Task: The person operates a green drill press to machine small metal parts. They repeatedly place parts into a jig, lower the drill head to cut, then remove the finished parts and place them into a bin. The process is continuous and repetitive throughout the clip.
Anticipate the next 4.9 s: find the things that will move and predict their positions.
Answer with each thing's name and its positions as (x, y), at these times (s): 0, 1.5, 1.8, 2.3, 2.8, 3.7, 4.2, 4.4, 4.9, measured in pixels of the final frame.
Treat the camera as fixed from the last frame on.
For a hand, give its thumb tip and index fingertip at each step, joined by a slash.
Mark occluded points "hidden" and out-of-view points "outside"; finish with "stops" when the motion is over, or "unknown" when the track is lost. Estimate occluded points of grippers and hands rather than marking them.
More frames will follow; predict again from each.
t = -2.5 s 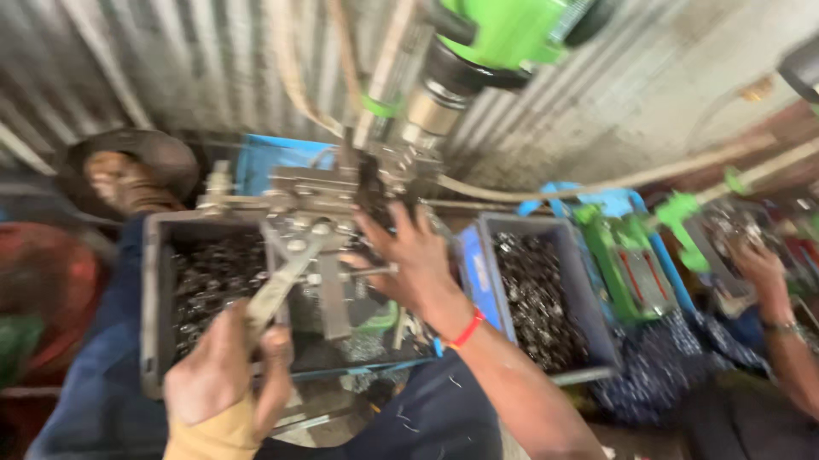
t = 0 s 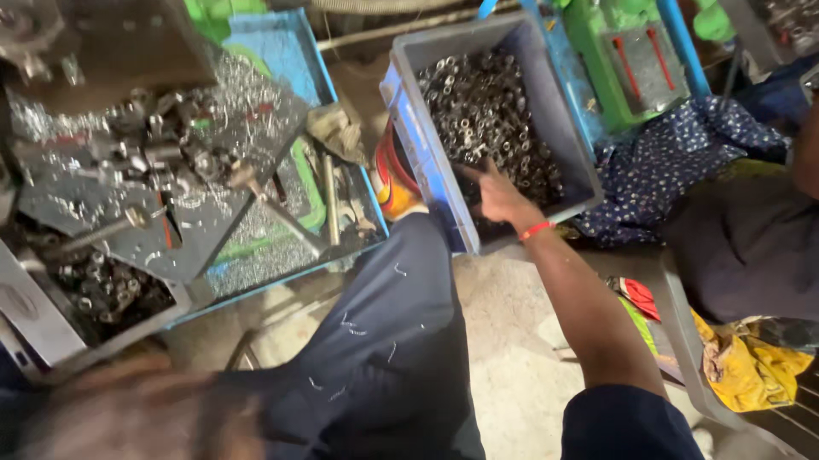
handful of small metal parts: hidden hidden hidden (472, 179) (473, 176) (480, 113) (184, 124) (181, 122) (182, 134)
right hand: (472, 212)/(459, 166) (491, 197)/(465, 162) (477, 201)/(452, 167) (472, 211)/(464, 161) (477, 187)/(470, 152) (484, 145)/(478, 92) (165, 149)/(194, 65) (183, 147)/(204, 62) (208, 107)/(225, 59)

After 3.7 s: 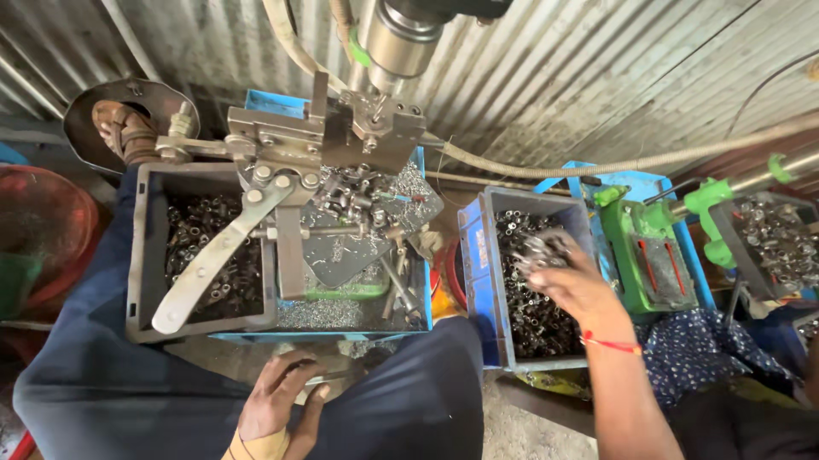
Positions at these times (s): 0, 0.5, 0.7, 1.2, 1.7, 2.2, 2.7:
flat steel jig lever: (212, 258) (212, 258) (212, 258) (212, 258) (212, 258) (212, 258) (230, 241)
handful of small metal parts: (541, 254) (373, 190) (369, 189) (359, 195) stops
left hand: (320, 391)/(319, 367) (307, 407)/(303, 388) (310, 408)/(306, 391) (315, 404)/(308, 388) (281, 404)/(276, 381) (112, 353)/(89, 339) (251, 279)/(229, 227)
right hand: (536, 279)/(540, 240) (346, 200)/(386, 161) (352, 203)/(391, 161) (383, 186)/(395, 163) (464, 268)/(468, 263) (434, 224)/(442, 213) (424, 203)/(430, 182)

